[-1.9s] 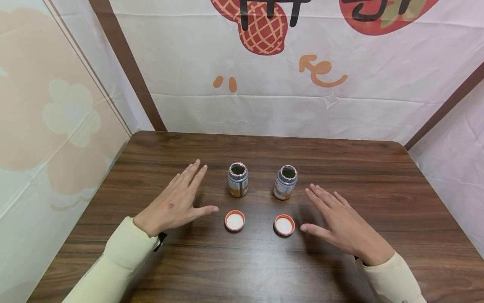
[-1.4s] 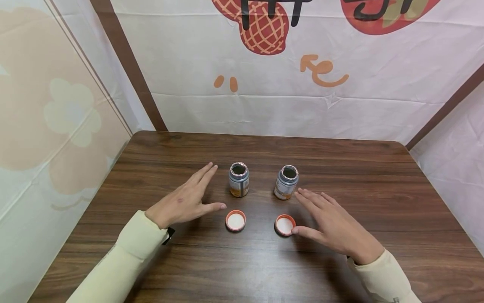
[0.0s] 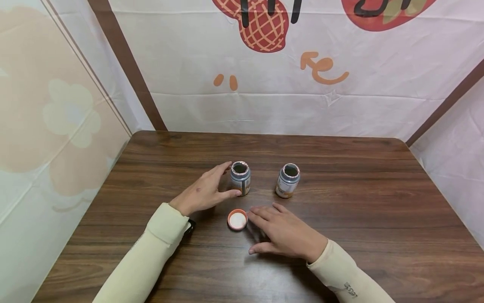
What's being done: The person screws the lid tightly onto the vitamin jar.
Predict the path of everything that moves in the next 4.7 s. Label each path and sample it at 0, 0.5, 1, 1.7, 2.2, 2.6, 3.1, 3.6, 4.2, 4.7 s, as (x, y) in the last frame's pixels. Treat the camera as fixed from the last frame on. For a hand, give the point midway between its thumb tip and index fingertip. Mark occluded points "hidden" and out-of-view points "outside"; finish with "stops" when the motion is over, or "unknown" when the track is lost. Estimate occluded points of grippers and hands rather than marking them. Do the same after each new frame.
gray lid with orange and white inside: (237, 220) (237, 220) (237, 220) (237, 220) (237, 220) (234, 220) (234, 221) (235, 219) (238, 217) (245, 213)
right hand: (238, 231) (231, 228) (227, 223) (225, 221) (225, 221) (225, 221) (224, 222) (225, 221) (229, 218) (235, 217)

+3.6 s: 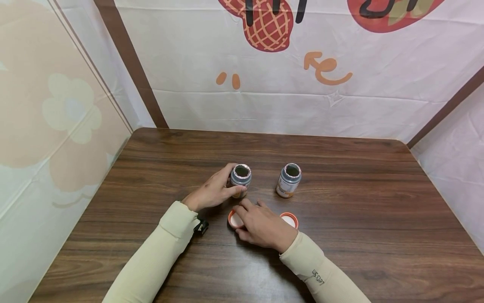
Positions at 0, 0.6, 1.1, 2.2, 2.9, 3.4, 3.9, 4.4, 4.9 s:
gray vitamin jar: (240, 179) (239, 182) (238, 184) (239, 186) (238, 190) (237, 192) (236, 195) stops
gray lid with orange and white inside: (236, 219) (240, 217) (246, 212) (258, 201) (255, 194) (252, 193) stops
left hand: (235, 178) (233, 181) (233, 184) (235, 186) (236, 191) (237, 192) stops
right hand: (226, 220) (230, 217) (236, 217) (246, 200) (244, 193) (241, 192) (239, 192) stops

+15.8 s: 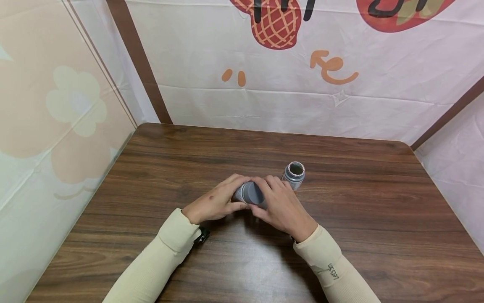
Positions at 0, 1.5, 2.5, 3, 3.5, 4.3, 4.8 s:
gray vitamin jar: (238, 194) (238, 195) (241, 196) (239, 191) (233, 187) (223, 179) (218, 176)
gray lid with orange and white inside: (253, 193) (252, 195) (254, 194) (248, 186) (239, 178) (223, 168) (217, 163)
left hand: (242, 193) (243, 194) (244, 194) (239, 189) (231, 182) (214, 174) (209, 168)
right hand: (242, 192) (241, 194) (243, 194) (243, 192) (236, 193) (220, 187) (214, 182)

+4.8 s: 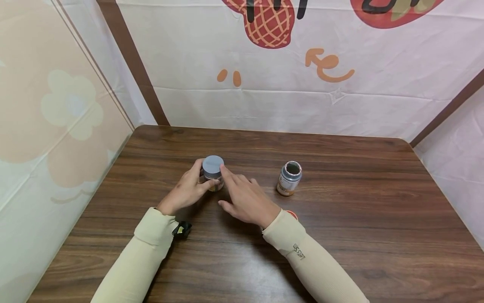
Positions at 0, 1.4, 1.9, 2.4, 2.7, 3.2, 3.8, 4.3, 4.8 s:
left hand: (205, 170) (197, 163) (209, 160) (233, 171) (248, 175) (267, 174) (277, 173) stops
right hand: (210, 184) (208, 178) (221, 193) (234, 203) (242, 209) (252, 213) (265, 216) (271, 220) (275, 220)

